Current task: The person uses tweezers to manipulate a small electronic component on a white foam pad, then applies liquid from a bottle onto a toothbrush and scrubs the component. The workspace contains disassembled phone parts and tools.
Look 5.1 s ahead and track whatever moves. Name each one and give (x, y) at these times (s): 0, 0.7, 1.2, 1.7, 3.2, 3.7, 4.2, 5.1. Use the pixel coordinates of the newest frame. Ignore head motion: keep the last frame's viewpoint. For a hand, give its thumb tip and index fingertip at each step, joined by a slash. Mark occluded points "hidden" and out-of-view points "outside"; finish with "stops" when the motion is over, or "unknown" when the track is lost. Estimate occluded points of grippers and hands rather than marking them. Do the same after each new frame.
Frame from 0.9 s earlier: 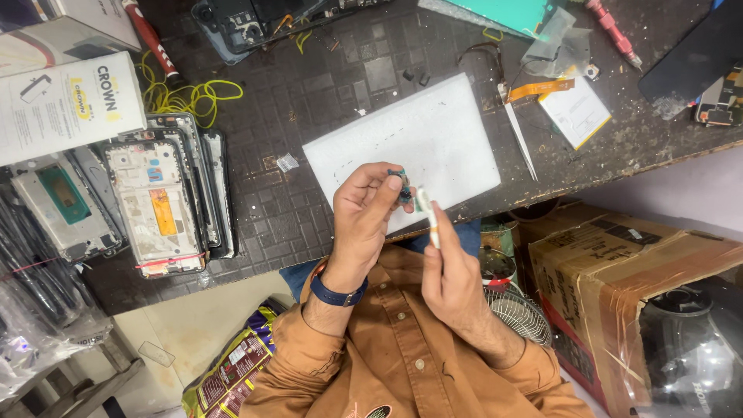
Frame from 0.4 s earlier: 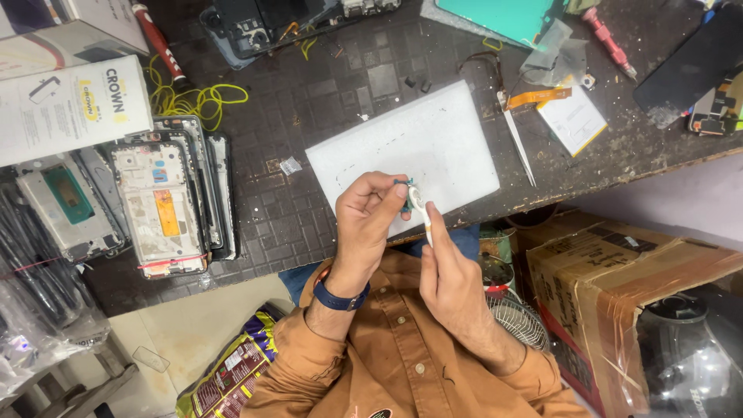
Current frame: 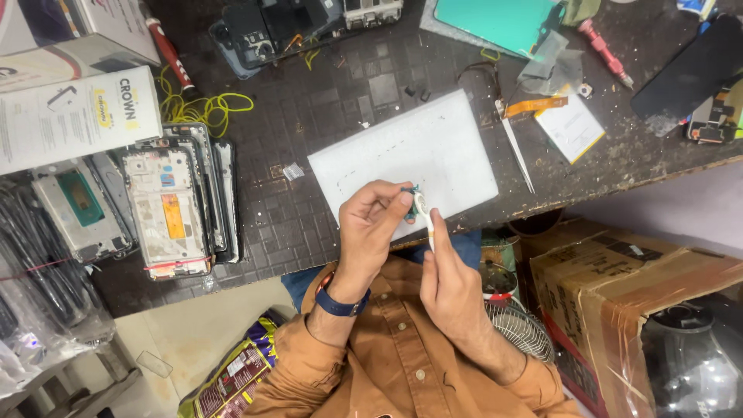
small blue circuit board: (412, 202) (418, 201) (412, 193) (412, 193) (385, 181) (377, 191) (388, 192) (388, 189)
white toothbrush: (430, 228) (436, 223) (446, 225) (446, 227) (442, 239) (426, 236) (414, 214) (433, 225)
left hand: (407, 195)/(410, 188) (412, 198)/(416, 188) (403, 191)/(408, 181) (402, 189)/(406, 179) (377, 179)/(388, 165) (362, 179)/(382, 166) (394, 202)/(414, 155) (390, 192)/(407, 149)
right hand: (420, 222)/(431, 163) (427, 228)/(440, 173) (440, 238)/(450, 190) (446, 241)/(451, 194) (435, 240)/(438, 197) (410, 225)/(411, 173) (408, 220)/(415, 172) (420, 227)/(434, 164)

